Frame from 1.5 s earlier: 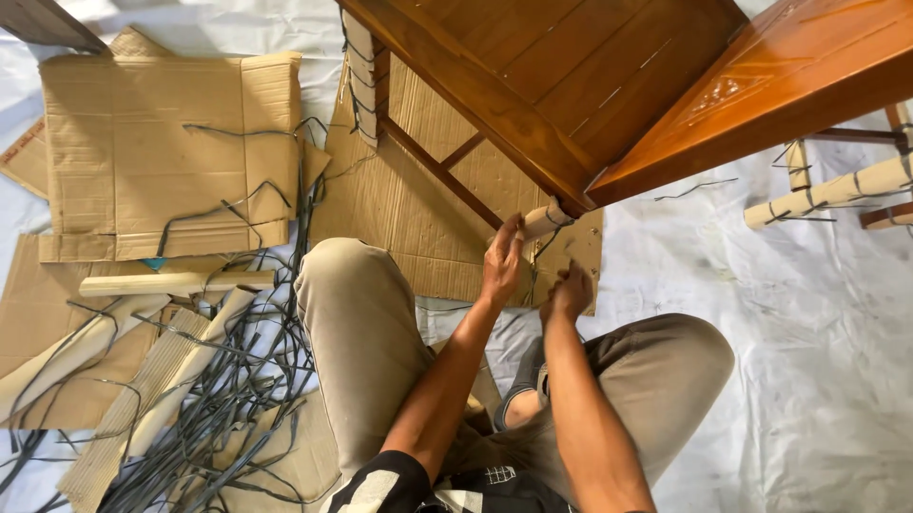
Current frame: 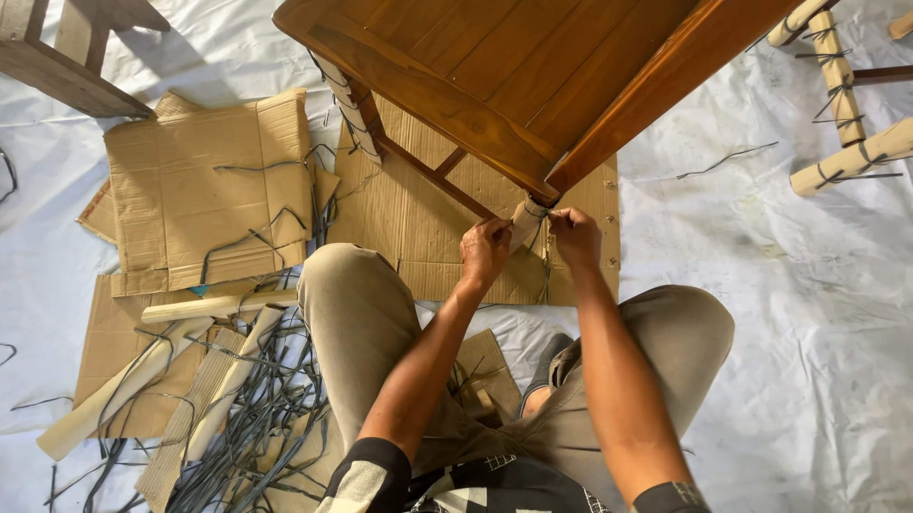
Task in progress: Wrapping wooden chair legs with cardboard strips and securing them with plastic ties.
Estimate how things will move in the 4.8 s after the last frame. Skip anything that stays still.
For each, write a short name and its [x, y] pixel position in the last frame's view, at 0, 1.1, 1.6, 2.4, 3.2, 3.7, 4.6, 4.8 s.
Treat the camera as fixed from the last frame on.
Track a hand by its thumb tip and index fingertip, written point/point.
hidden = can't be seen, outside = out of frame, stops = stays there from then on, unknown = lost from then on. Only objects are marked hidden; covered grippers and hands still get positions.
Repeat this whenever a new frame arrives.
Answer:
black plastic tie: [534, 217] [521, 252] [521, 252] [515, 257] [514, 242] [520, 239] [526, 236] [531, 240]
left hand: [508, 233]/[512, 226] [521, 249]/[518, 249] [523, 255]/[519, 252] [522, 264]/[521, 258] [512, 246]/[512, 244] [514, 232]/[518, 235] [525, 235]/[525, 232] [532, 241]/[534, 233]
right hand: [552, 218]/[550, 221] [516, 265]/[510, 270] [529, 260]/[523, 263] [518, 242]/[524, 243] [519, 245]/[518, 239] [521, 244]/[521, 242] [536, 242]/[529, 236] [533, 249]/[531, 238]

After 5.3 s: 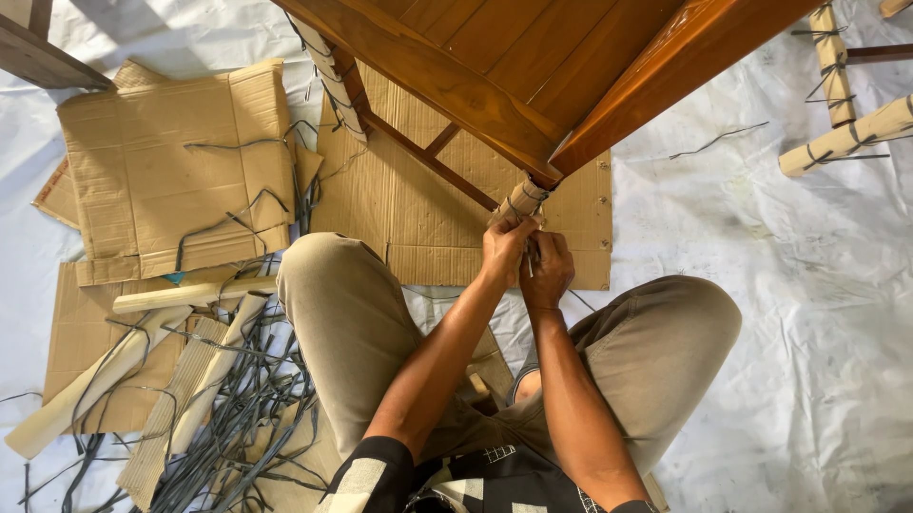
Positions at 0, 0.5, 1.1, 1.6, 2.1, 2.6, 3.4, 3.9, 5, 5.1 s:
left hand: [540, 219]/[530, 225] [526, 220]/[519, 220] [536, 226]/[528, 225] [540, 228]/[532, 226] [544, 231]/[536, 229] [532, 224]/[524, 220] [516, 230]/[516, 230] [517, 231]/[514, 230] [515, 239]/[514, 236] [516, 240]/[512, 239]
right hand: [525, 244]/[526, 235] [534, 235]/[533, 229] [547, 233]/[544, 229] [554, 231]/[556, 230] [559, 227]/[562, 226] [546, 228]/[545, 226] [524, 239]/[520, 235] [524, 232]/[525, 230] [524, 243]/[523, 233] [527, 244]/[527, 230]

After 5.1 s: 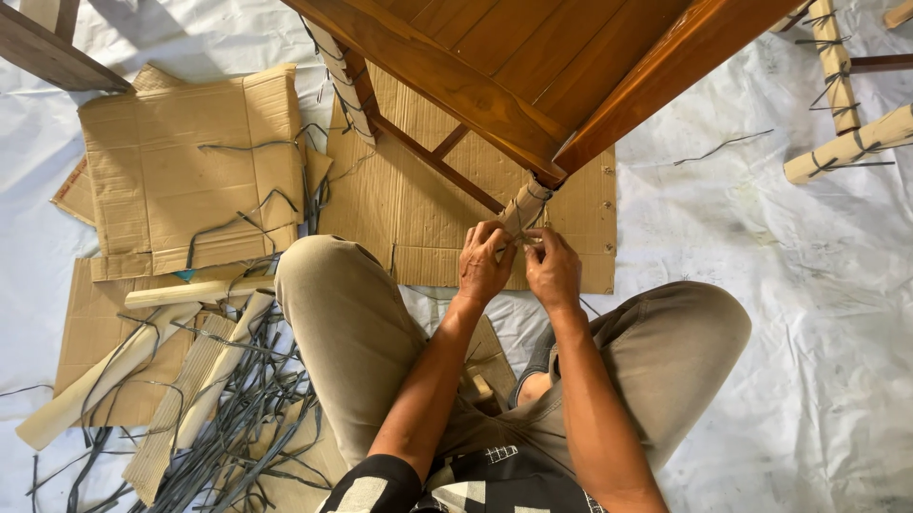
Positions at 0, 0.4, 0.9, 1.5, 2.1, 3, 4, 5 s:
black plastic tie: [521, 235] [524, 221] [527, 215] [531, 218] [527, 220] [526, 229] [525, 225] [528, 221]
left hand: [515, 245]/[511, 243] [501, 231]/[498, 233] [499, 234]/[501, 228] [522, 244]/[528, 245] [512, 231]/[516, 229] [517, 249]/[524, 241] [524, 228]/[522, 224] [523, 230]/[520, 230]
right hand: [526, 248]/[525, 235] [551, 231]/[549, 228] [563, 225]/[559, 220] [554, 231]/[541, 226] [555, 224]/[542, 220] [532, 235]/[528, 223] [526, 237]/[525, 234] [531, 234]/[528, 225]

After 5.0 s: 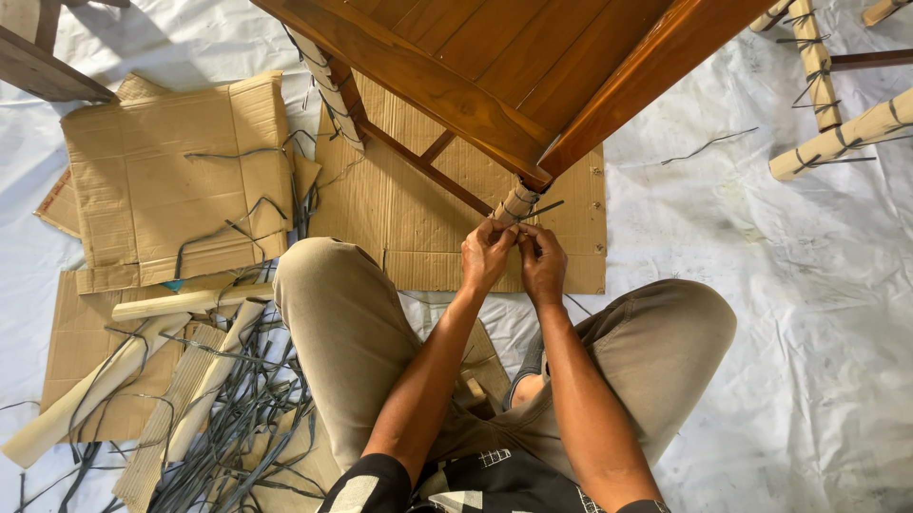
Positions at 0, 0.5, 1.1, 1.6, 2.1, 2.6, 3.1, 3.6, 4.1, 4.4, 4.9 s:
left hand: [513, 231]/[511, 231] [513, 231]/[511, 227] [510, 221]/[508, 218] [508, 214]/[510, 212] [514, 216]/[516, 213] [505, 228]/[507, 209] [512, 234]/[519, 222] [501, 234]/[505, 220] stops

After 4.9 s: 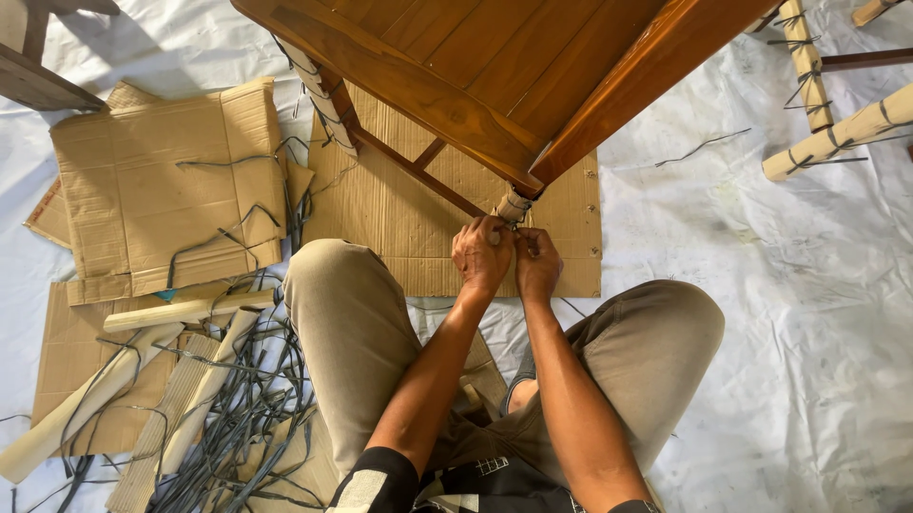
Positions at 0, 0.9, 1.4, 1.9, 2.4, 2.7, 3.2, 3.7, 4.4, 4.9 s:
left hand: [504, 230]/[504, 230] [511, 231]/[508, 228] [509, 231]/[507, 230] [513, 232]/[503, 229] [511, 225]/[506, 228] [510, 228]/[506, 230] [506, 251]/[500, 247] [491, 297]/[489, 295] [475, 303]/[475, 302] [443, 321]/[444, 318]
right hand: [519, 238]/[518, 233] [520, 238]/[519, 233] [522, 239]/[520, 234] [520, 238]/[522, 236] [521, 236]/[523, 234] [522, 239]/[522, 236] [518, 243]/[521, 241] [507, 264]/[511, 261] [511, 252]/[517, 238] [468, 277]/[470, 265]

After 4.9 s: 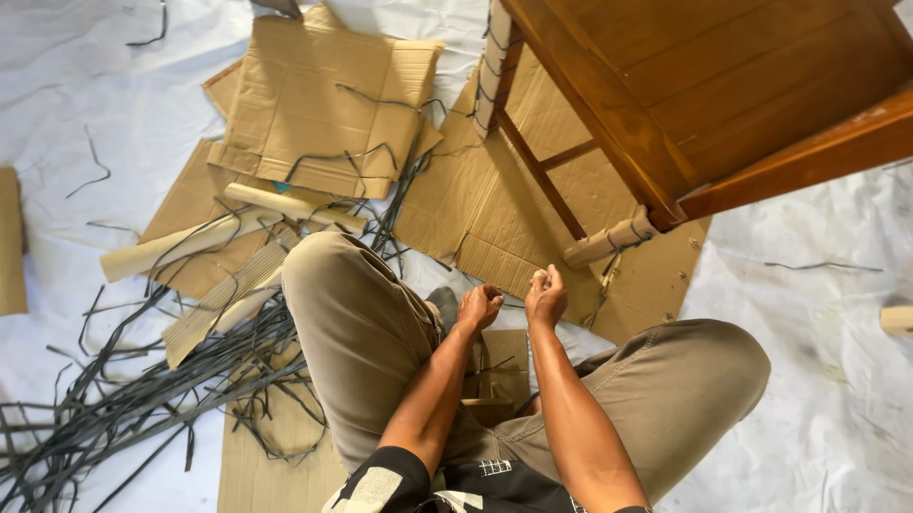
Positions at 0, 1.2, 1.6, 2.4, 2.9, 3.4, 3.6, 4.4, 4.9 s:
bent black plastic tie: [345, 155] [345, 155] [345, 155] [345, 155] [345, 155] [331, 161] [334, 158] [459, 220] [464, 250]
left hand: [500, 300]/[500, 298] [457, 310]/[459, 306] [446, 309]/[448, 305] [422, 288]/[426, 285] [397, 215]/[383, 196] [396, 177]/[381, 162] [398, 184]/[381, 169] [483, 278]/[481, 285] [474, 268]/[483, 275]
right hand: [541, 272]/[547, 262] [457, 295]/[462, 287] [443, 296]/[448, 287] [439, 286]/[446, 266] [425, 294]/[440, 264] [407, 286]/[434, 259] [405, 285]/[433, 259] [480, 233]/[476, 235] [475, 264]/[479, 268]

